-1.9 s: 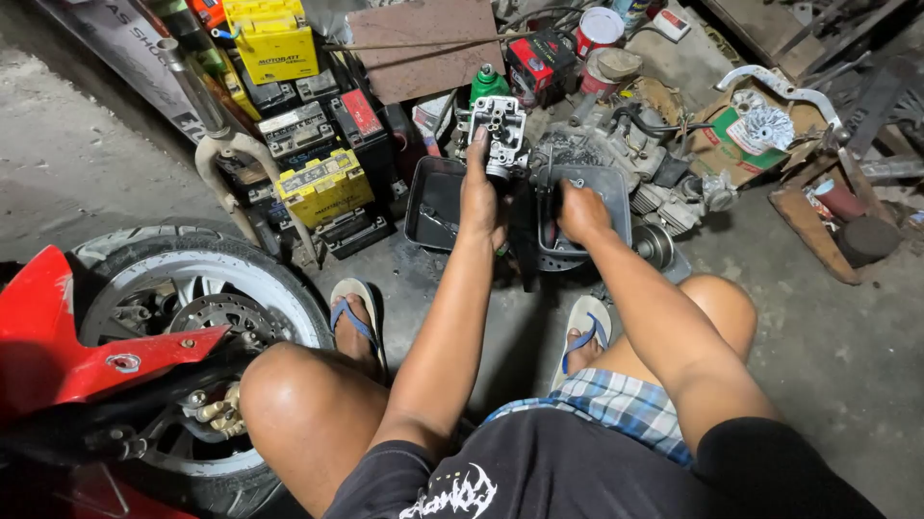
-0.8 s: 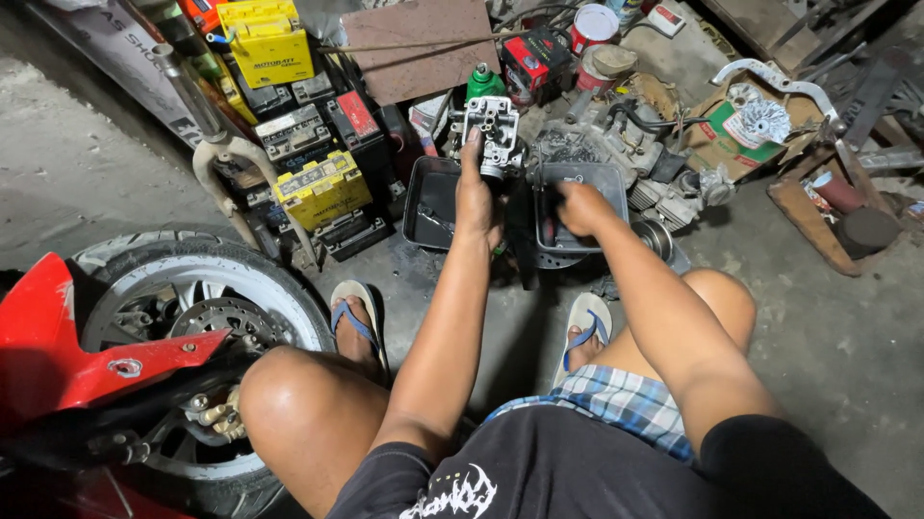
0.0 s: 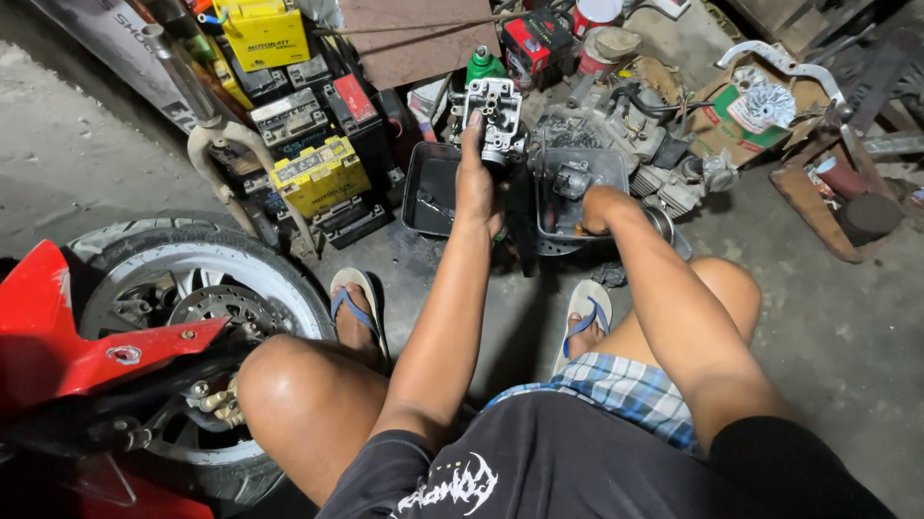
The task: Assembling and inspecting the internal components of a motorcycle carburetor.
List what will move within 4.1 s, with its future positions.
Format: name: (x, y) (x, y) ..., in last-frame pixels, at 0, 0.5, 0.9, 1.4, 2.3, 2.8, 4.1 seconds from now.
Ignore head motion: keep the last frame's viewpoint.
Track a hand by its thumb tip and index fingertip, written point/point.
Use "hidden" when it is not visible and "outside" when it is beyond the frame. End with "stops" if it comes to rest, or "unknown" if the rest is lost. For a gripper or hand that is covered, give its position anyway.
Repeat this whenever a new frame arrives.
silver carburetor body: (492, 118) (492, 120) (494, 119) (497, 119) (525, 68) (515, 59) (443, 115)
orange carburetor float: (583, 228) hidden hidden hidden (609, 47) hidden (517, 118)
left hand: (478, 105)/(502, 119) (478, 104)/(503, 123) (481, 106)/(505, 120) (484, 107)/(505, 116) (504, 62)/(523, 52) (485, 38)/(508, 36) (424, 128)/(421, 117)
right hand: (590, 222)/(596, 215) (574, 224)/(583, 217) (568, 226)/(579, 220) (580, 228)/(586, 225) (639, 45)/(641, 46) (587, 29)/(594, 45) (539, 121)/(537, 114)

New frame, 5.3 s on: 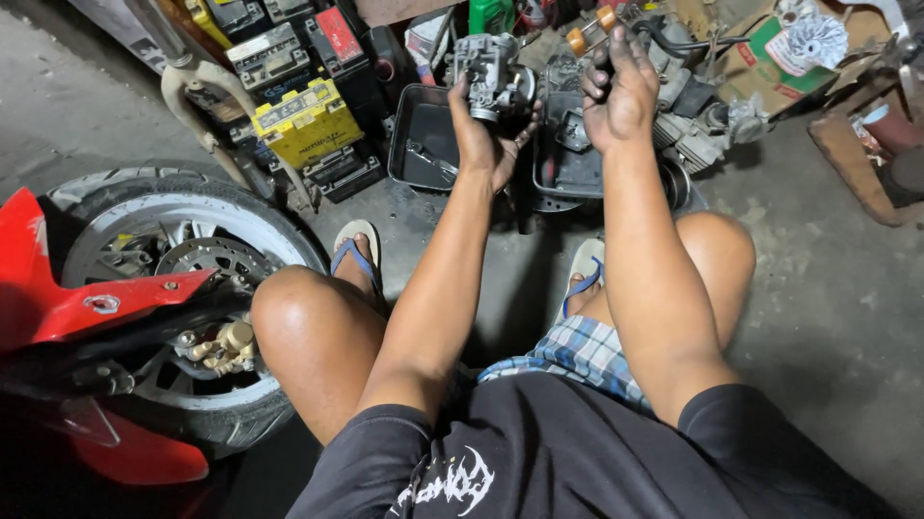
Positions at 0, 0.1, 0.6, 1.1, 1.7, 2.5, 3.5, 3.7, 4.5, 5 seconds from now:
silver carburetor body: (488, 74) (484, 72) (475, 68) (477, 63) (461, 57) (477, 55) (492, 55) (487, 60) (463, 39) (452, 6)
orange carburetor float: (591, 30) (586, 35) (554, 46) (549, 47) (540, 39) (561, 42) (566, 43) (574, 42) (552, 29) outside
left hand: (464, 76)/(521, 80) (455, 77)/(505, 74) (427, 83)/(487, 69) (424, 76)/(501, 53) (408, 75)/(490, 45) (420, 75)/(502, 49) (449, 58)/(514, 44) (451, 65)/(475, 66) (416, 51)/(490, 15) (403, 32)/outside
right hand: (615, 37)/(614, 33) (611, 41)/(606, 31) (578, 48)/(578, 43) (563, 54)/(570, 45) (563, 54)/(571, 42) (558, 62)/(571, 33) (583, 32)/(583, 26) (604, 24)/(608, 17) (581, 23)/(585, 21) (579, 11)/outside

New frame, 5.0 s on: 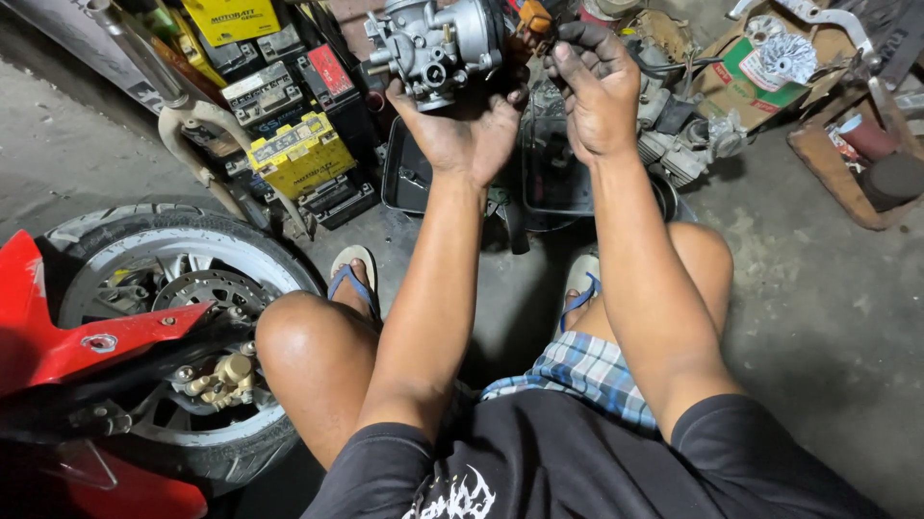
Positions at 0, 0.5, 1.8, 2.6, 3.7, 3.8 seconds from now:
left hand: (391, 74)/(464, 38) (387, 83)/(463, 50) (401, 83)/(464, 49) (395, 81)/(480, 45) stops
right hand: (556, 50)/(567, 32) (549, 56)/(564, 39) (550, 55)/(554, 47) stops

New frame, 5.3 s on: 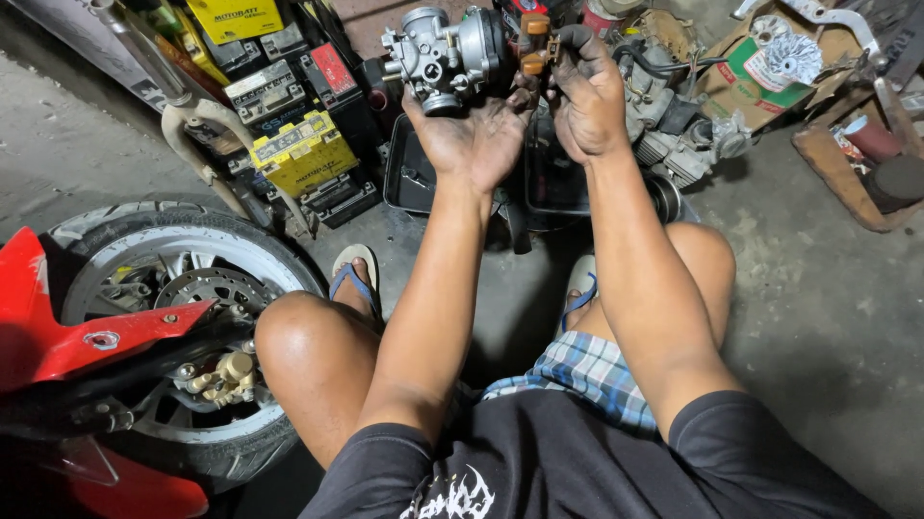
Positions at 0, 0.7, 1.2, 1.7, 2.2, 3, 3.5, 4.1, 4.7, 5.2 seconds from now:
left hand: (406, 80)/(487, 47) (407, 83)/(492, 51) (403, 81)/(483, 47) (404, 82)/(486, 49) (399, 84)/(493, 59) (405, 83)/(484, 58) (407, 82)/(481, 53) (404, 92)/(493, 68) stops
right hand: (550, 62)/(561, 36) (558, 57)/(561, 37) (567, 50)/(578, 38) (557, 56)/(582, 27) (554, 55)/(609, 3) (558, 59)/(609, 3) (557, 60)/(603, 2) (546, 64)/(582, 12) (548, 64)/(589, 11) (547, 63)/(579, 15)

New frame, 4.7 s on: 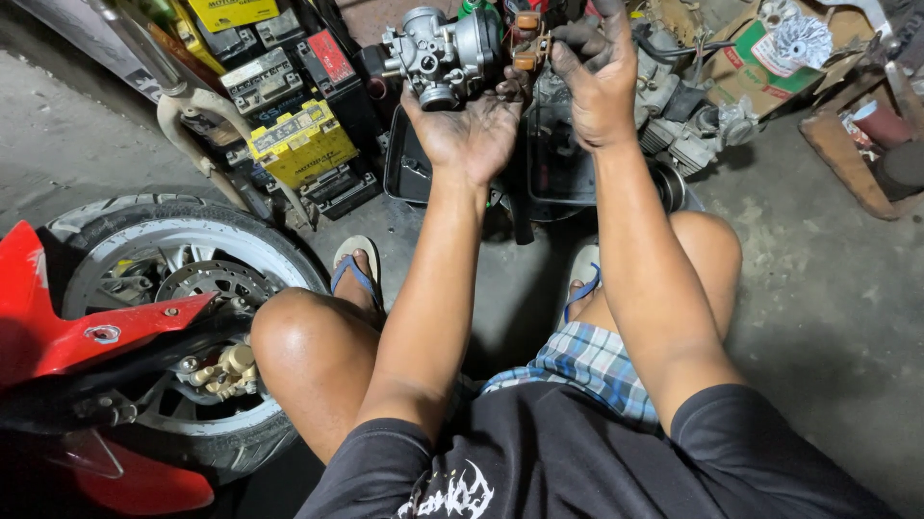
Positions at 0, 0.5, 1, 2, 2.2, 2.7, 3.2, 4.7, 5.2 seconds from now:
right hand: (549, 49)/outside (549, 48)/outside (552, 48)/outside (551, 58)/outside (552, 56)/(571, 22) (562, 49)/(575, 27) (564, 45)/(571, 32) (550, 44)/(576, 23) (548, 47)/(583, 18)

